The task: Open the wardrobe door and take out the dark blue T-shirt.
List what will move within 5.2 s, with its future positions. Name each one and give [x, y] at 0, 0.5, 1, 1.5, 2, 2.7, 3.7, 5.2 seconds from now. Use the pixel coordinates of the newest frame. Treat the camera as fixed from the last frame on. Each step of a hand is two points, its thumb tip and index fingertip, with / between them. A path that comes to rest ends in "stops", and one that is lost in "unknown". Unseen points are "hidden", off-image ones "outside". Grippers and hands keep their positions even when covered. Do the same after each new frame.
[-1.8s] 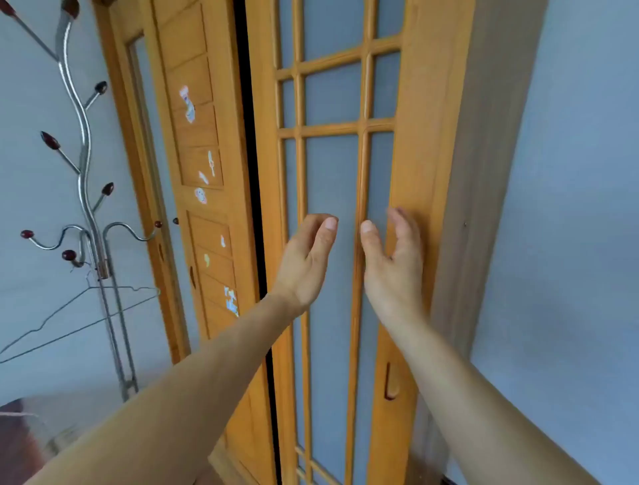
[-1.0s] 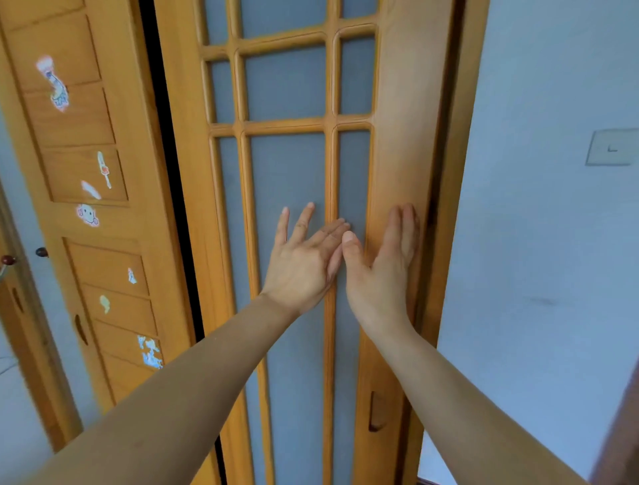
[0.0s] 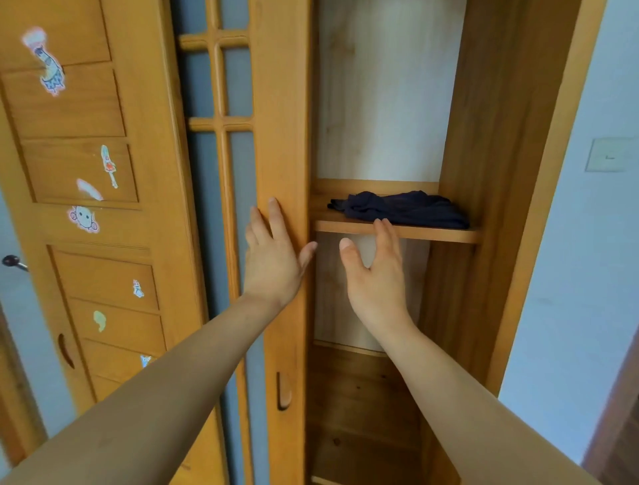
wooden sliding door with frosted glass: [245, 220] [238, 192] [238, 192] [238, 192] [232, 188] [238, 189] [309, 185] [399, 186]
dark blue T-shirt: [401, 208] [401, 208] [383, 210] [369, 245] [367, 245] [353, 275] [399, 280] [623, 329]
left hand: [313, 239]/[271, 198] [376, 208]/[372, 173] [378, 193]/[367, 219] [345, 214]/[343, 210] [317, 205]/[296, 176] [348, 239]/[331, 189] [380, 225]/[391, 180] outside
right hand: [345, 236]/[377, 209] [379, 222]/[408, 199] [407, 182]/[408, 203] [384, 195]/[405, 209] [388, 196]/[386, 187] [368, 205]/[362, 180] [444, 202]/[437, 192] outside

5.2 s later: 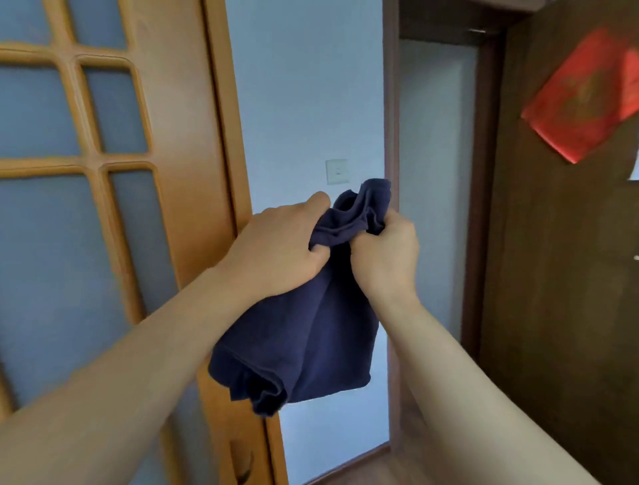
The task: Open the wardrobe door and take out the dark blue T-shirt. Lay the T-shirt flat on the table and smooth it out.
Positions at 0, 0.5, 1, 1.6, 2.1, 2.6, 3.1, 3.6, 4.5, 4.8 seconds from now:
dark blue T-shirt: [310, 315] [517, 296] outside outside outside outside outside outside outside outside
left hand: [316, 237]/[314, 228] [492, 242]/[506, 237] outside outside outside outside outside outside outside outside
right hand: [361, 234]/[366, 237] [566, 241]/[562, 241] outside outside outside outside outside outside outside outside

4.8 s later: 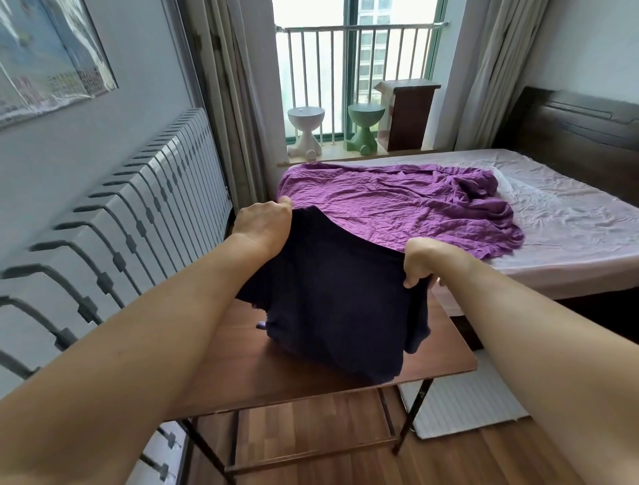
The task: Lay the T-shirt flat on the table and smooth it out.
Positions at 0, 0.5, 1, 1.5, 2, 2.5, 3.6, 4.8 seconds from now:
dark blue T-shirt: [337, 295] [342, 285] [356, 307] [356, 314] [358, 322] [361, 335] [360, 321] [360, 323]
left hand: [277, 209]/[282, 205] [267, 217]/[272, 210] [273, 226]/[277, 219] [289, 242]/[293, 245] [301, 262]/[296, 258] [321, 288]/[315, 277] [292, 288]/[283, 283] [335, 295]/[321, 278]
right hand: [407, 280]/[414, 274] [428, 226]/[432, 209] [432, 230]/[433, 217] [415, 243]/[412, 238] [393, 261]/[393, 257] [379, 277]/[380, 271] [361, 278]/[366, 267] [375, 283]/[381, 273]

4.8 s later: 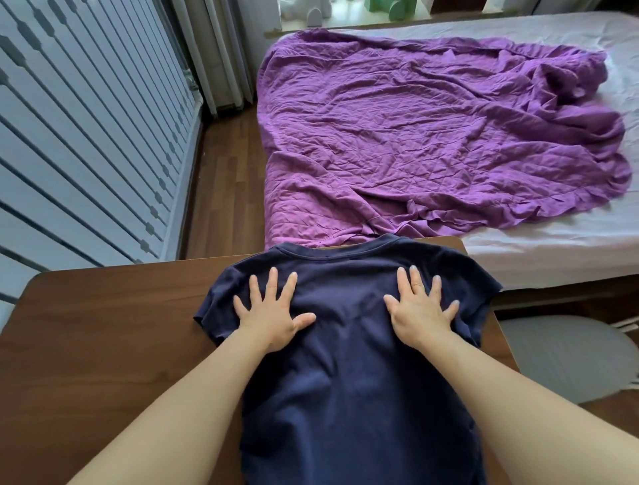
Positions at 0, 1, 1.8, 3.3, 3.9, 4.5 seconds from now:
dark blue T-shirt: [354, 370] [353, 358] [359, 429] [365, 396] [362, 389] [366, 375]
left hand: [314, 312]/[293, 272] [319, 300]/[290, 255] outside/[290, 444] [325, 408]/[292, 347] [339, 359]/[306, 298] [339, 336]/[305, 281]
right hand: [389, 292]/[402, 267] [387, 273]/[400, 247] [439, 480]/[433, 454] [403, 367]/[430, 333] [379, 322]/[399, 285] [382, 298]/[398, 265]

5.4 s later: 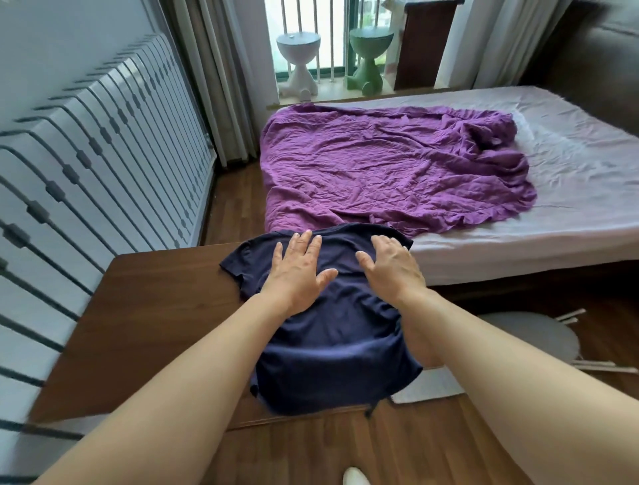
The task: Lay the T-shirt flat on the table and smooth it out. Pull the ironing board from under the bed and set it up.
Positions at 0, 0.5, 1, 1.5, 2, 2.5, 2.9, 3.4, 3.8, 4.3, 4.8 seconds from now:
grey folding ironing board: [504, 335] [504, 335] [504, 335] [504, 335] [504, 335] [504, 335] [504, 335] [490, 362] [489, 362] [492, 364] [500, 361]
left hand: [334, 267]/[316, 230] [451, 296]/[438, 247] [634, 333]/[611, 286] [592, 310]/[577, 278] [518, 321]/[506, 299] [471, 368]/[465, 350] [467, 376]/[462, 360] [463, 379]/[458, 361] [460, 382]/[458, 364] [458, 387]/[455, 365] [455, 378]/[460, 364]
right hand: [359, 250]/[373, 237] [488, 290]/[503, 270] outside [628, 310]/[629, 305] [536, 321]/[537, 318] [479, 366]/[482, 363] [466, 375]/[470, 380] [460, 378]/[457, 383] [461, 378]/[461, 379] [467, 374]/[472, 374] [477, 365]/[481, 365]

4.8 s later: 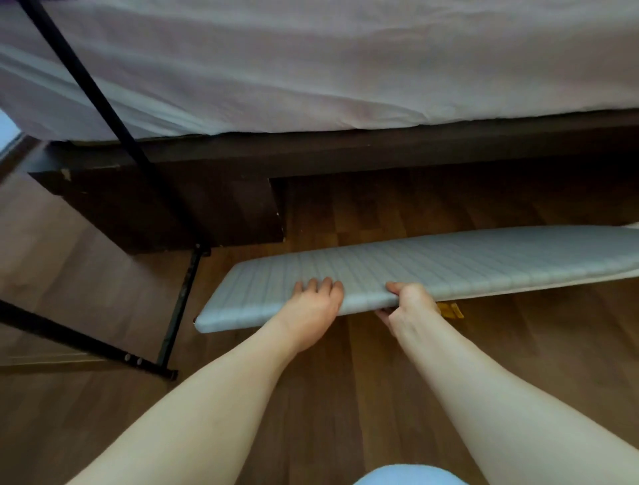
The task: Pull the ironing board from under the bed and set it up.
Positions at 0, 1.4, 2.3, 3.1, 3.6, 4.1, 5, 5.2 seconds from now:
grey folding ironing board: [419, 270] outside hidden hidden hidden hidden hidden hidden
left hand: [316, 308]/[337, 279] outside unknown
right hand: [376, 283]/[392, 288] outside unknown

